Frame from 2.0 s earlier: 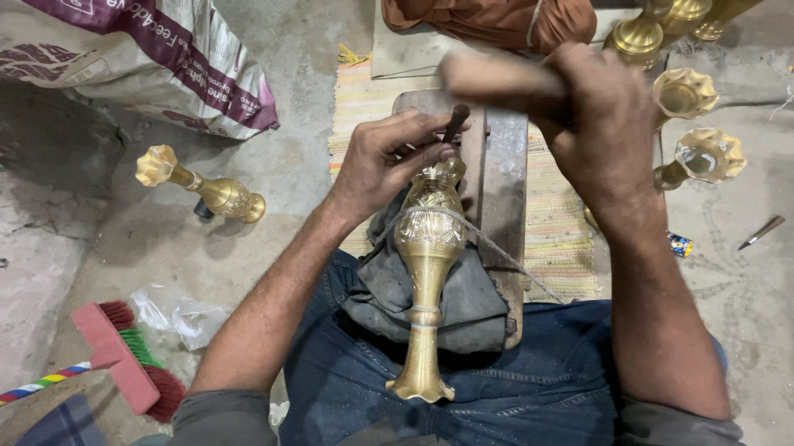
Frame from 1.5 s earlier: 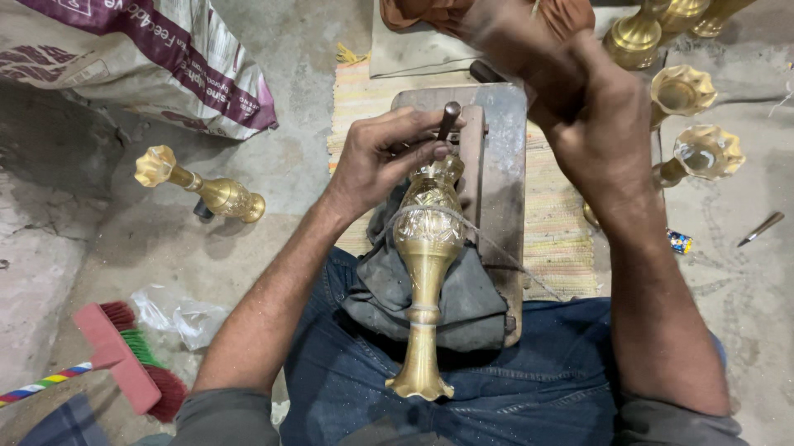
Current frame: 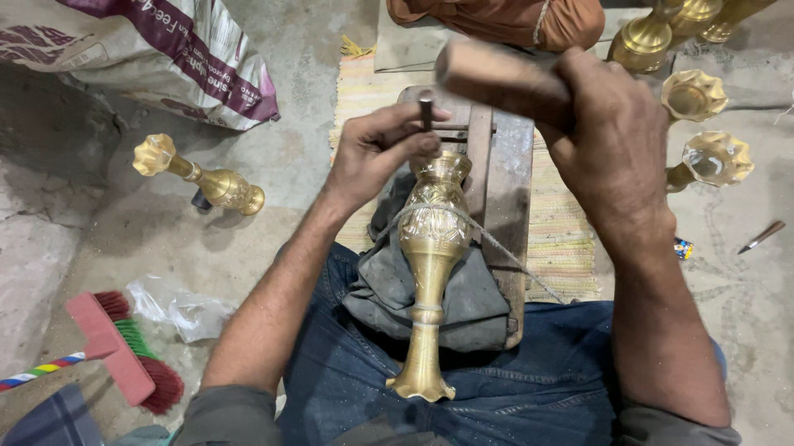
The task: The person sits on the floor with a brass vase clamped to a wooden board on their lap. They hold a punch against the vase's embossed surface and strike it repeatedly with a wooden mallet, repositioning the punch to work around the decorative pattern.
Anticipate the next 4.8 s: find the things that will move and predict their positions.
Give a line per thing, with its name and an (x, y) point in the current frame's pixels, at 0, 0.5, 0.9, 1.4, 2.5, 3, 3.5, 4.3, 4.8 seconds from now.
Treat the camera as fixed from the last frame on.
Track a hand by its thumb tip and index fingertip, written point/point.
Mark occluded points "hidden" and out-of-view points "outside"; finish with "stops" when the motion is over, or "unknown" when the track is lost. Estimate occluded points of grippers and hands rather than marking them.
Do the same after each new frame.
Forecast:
wooden mallet: (531, 90) (536, 75) (512, 98) (488, 106) (550, 72) (558, 68) (552, 65) (556, 65) (536, 83)
metal punch: (428, 120) (417, 127) (418, 128) (410, 127) (462, 120) (464, 120) (462, 121) (457, 122) (431, 122)
left hand: (432, 146)/(440, 120) (425, 149)/(430, 122) (426, 150)/(431, 123) (418, 149)/(423, 121) (460, 149)/(464, 110) (461, 149)/(467, 113) (456, 147)/(463, 112) (451, 149)/(464, 113) (436, 146)/(446, 118)
right hand: (542, 108)/(560, 89) (531, 106)/(553, 79) (530, 124)/(551, 90) (481, 148)/(495, 105) (547, 79)/(566, 57) (543, 93)/(567, 64) (542, 107)/(565, 76) (546, 95)/(567, 68) (548, 98)/(568, 70)

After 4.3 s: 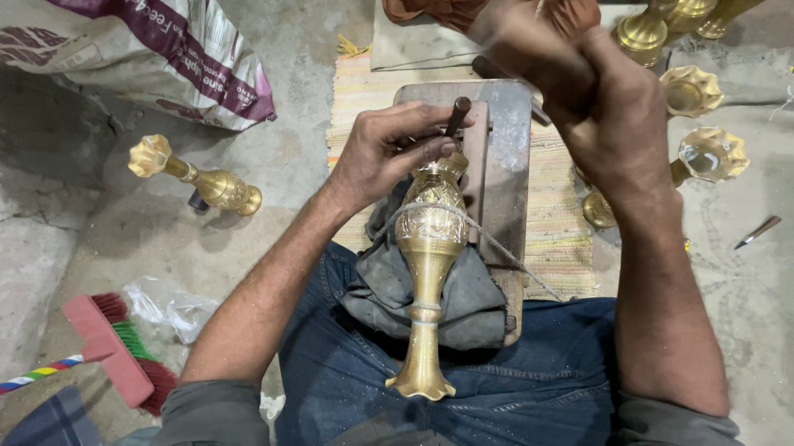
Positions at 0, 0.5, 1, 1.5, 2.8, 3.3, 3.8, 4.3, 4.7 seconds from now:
wooden mallet: (552, 64) (532, 82) (520, 87) (516, 75) (615, 54) (543, 96) (544, 90) (560, 69) (536, 89)
metal punch: (454, 121) (428, 122) (426, 122) (426, 122) (472, 126) (469, 127) (464, 127) (466, 121) (456, 125)
left hand: (448, 149)/(460, 113) (433, 146)/(443, 118) (433, 150)/(439, 119) (433, 150)/(438, 120) (462, 153)/(470, 122) (466, 148)/(475, 111) (460, 147)/(469, 115) (457, 147)/(468, 113) (452, 142)/(460, 109)
right hand: (542, 94)/(563, 67) (544, 97)/(564, 70) (528, 96)/(551, 78) (536, 116)/(550, 83) (551, 80)/(574, 74) (539, 102)/(569, 87) (545, 94)/(563, 76) (555, 91)/(578, 73) (550, 107)/(566, 76)

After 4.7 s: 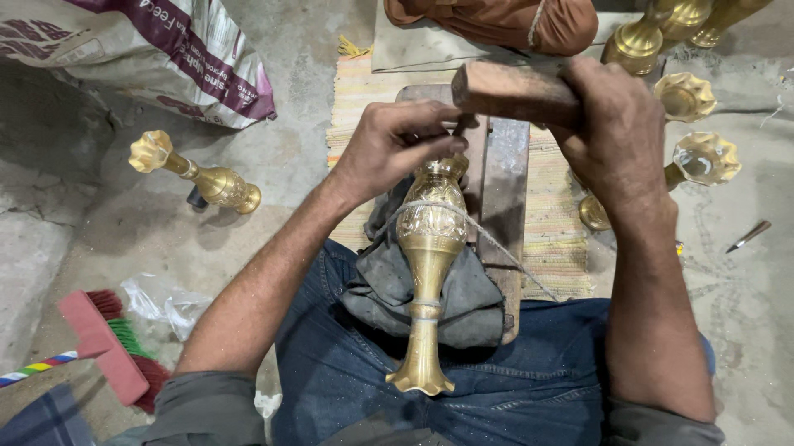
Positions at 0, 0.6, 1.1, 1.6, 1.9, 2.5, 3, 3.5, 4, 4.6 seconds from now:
wooden mallet: (536, 95) (521, 93) (542, 83) (472, 123) (484, 133) (587, 66) (567, 64) (525, 98) (575, 60) (550, 74)
metal punch: (458, 129) (434, 120) (437, 120) (414, 109) (457, 123) (462, 125) (462, 122) (460, 128) (461, 126) (453, 121)
left hand: (454, 146)/(463, 113) (437, 145)/(446, 119) (438, 146)/(448, 119) (424, 129)/(428, 104) (454, 148)/(459, 116) (458, 152)/(465, 116) (458, 153)/(465, 117) (457, 149)/(466, 117) (452, 150)/(461, 118) (449, 149)/(458, 114)
right hand: (549, 113)/(565, 83) (543, 118)/(555, 79) (536, 110)/(569, 96) (456, 165)/(466, 168) (464, 167)/(465, 172) (575, 77)/(600, 61) (543, 100)/(566, 60) (551, 117)/(563, 90) (541, 92)/(572, 84) (543, 94)/(571, 82)

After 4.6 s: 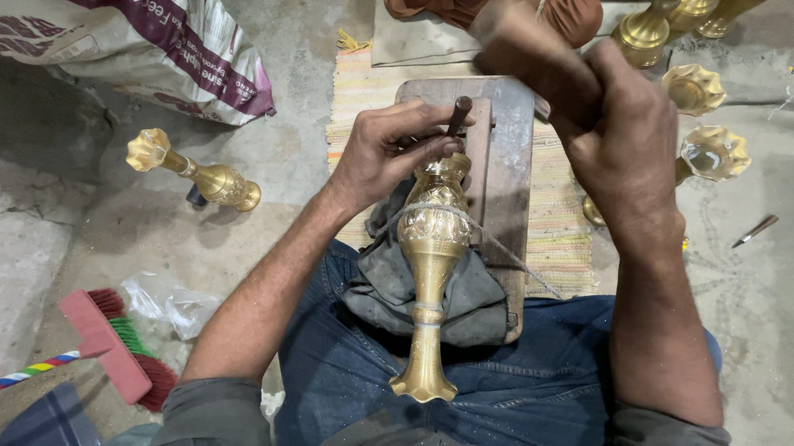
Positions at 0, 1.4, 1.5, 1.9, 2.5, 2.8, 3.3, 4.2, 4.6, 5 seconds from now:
wooden mallet: (556, 72) (541, 82) (523, 97) (517, 87) (532, 79) (494, 105) (488, 132) (576, 55) (554, 61) (556, 70)
metal punch: (457, 120) (425, 120) (423, 126) (426, 126) (425, 124) (421, 129) (445, 117) (464, 116) (464, 118) (461, 123)
left hand: (452, 149)/(461, 114) (435, 149)/(442, 121) (432, 151)/(439, 124) (434, 153)/(439, 125) (434, 151)/(439, 122) (427, 149)/(430, 123) (444, 143)/(448, 110) (462, 146)/(467, 110) (461, 147)/(465, 114) (453, 149)/(467, 114)
right hand: (549, 93)/(577, 80) (549, 98)/(578, 86) (537, 105)/(561, 78) (547, 107)/(565, 90) (534, 116)/(555, 90) (526, 112)/(538, 101) (466, 161)/(467, 166) (552, 80)/(582, 74) (536, 100)/(566, 54) (556, 86)/(582, 62)

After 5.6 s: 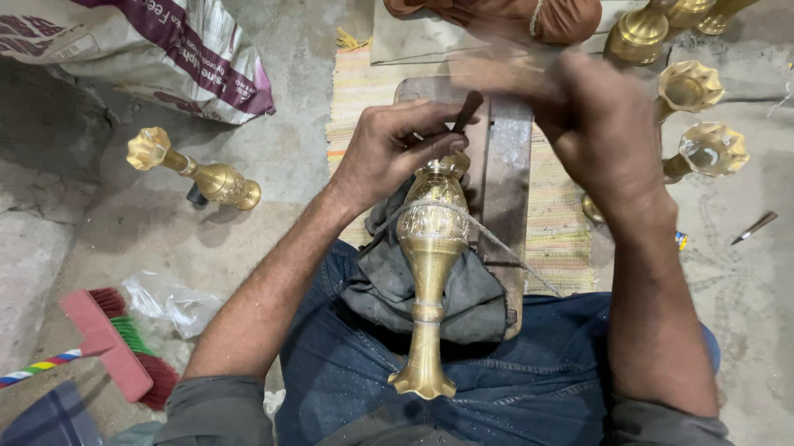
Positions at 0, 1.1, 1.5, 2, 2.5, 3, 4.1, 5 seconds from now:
wooden mallet: (527, 82) (528, 91) (524, 85) (525, 89) (524, 50) (510, 101) (483, 137) (540, 92)
metal punch: (463, 118) (450, 122) (448, 121) (422, 122) (418, 118) (421, 123) (459, 124) (469, 130)
left hand: (458, 149)/(468, 115) (449, 145)/(458, 110) (446, 147)/(457, 115) (432, 145)/(438, 116) (428, 143)/(432, 116) (429, 146)/(434, 115) (457, 149)/(461, 112) (464, 151)/(473, 122)
right hand: (536, 98)/(558, 94) (566, 111)/(575, 84) (553, 116)/(573, 93) (539, 103)/(560, 80) (538, 114)/(557, 85) (544, 107)/(559, 78) (462, 174)/(459, 169) (541, 86)/(567, 61)

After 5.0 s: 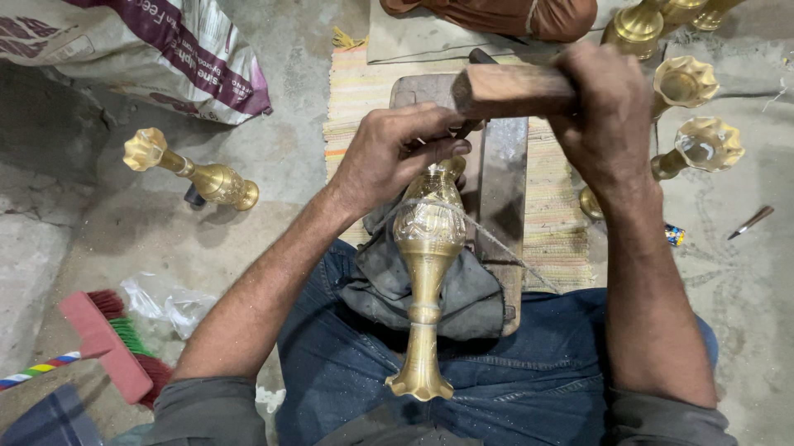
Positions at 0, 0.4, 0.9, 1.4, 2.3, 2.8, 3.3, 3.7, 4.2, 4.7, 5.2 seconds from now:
wooden mallet: (533, 92) (536, 82) (532, 87) (548, 67) (515, 92) (517, 103) (522, 79) (451, 120) (491, 123) (608, 45) (571, 52)
metal punch: (464, 130) (465, 127) (459, 128) (457, 124) (416, 125) (414, 121) (414, 120) (387, 113) (456, 112) (477, 129) (478, 124)
left hand: (459, 151)/(467, 122) (454, 154)/(464, 122) (453, 152)/(462, 126) (447, 152)/(455, 122) (422, 153)/(425, 126) (423, 147)/(425, 116) (425, 148)/(429, 114) (403, 132)/(409, 104) (457, 141)/(461, 107) (466, 158)/(475, 123) (468, 152)/(478, 118)
right hand: (534, 86)/(560, 62) (549, 89)/(562, 72) (535, 87)/(571, 73) (541, 93)/(570, 78) (535, 105)/(544, 79) (562, 109)/(573, 96) (529, 107)/(554, 84) (451, 169)/(461, 145) (478, 159)/(479, 148) (559, 65)/(574, 59) (548, 80)/(568, 65)

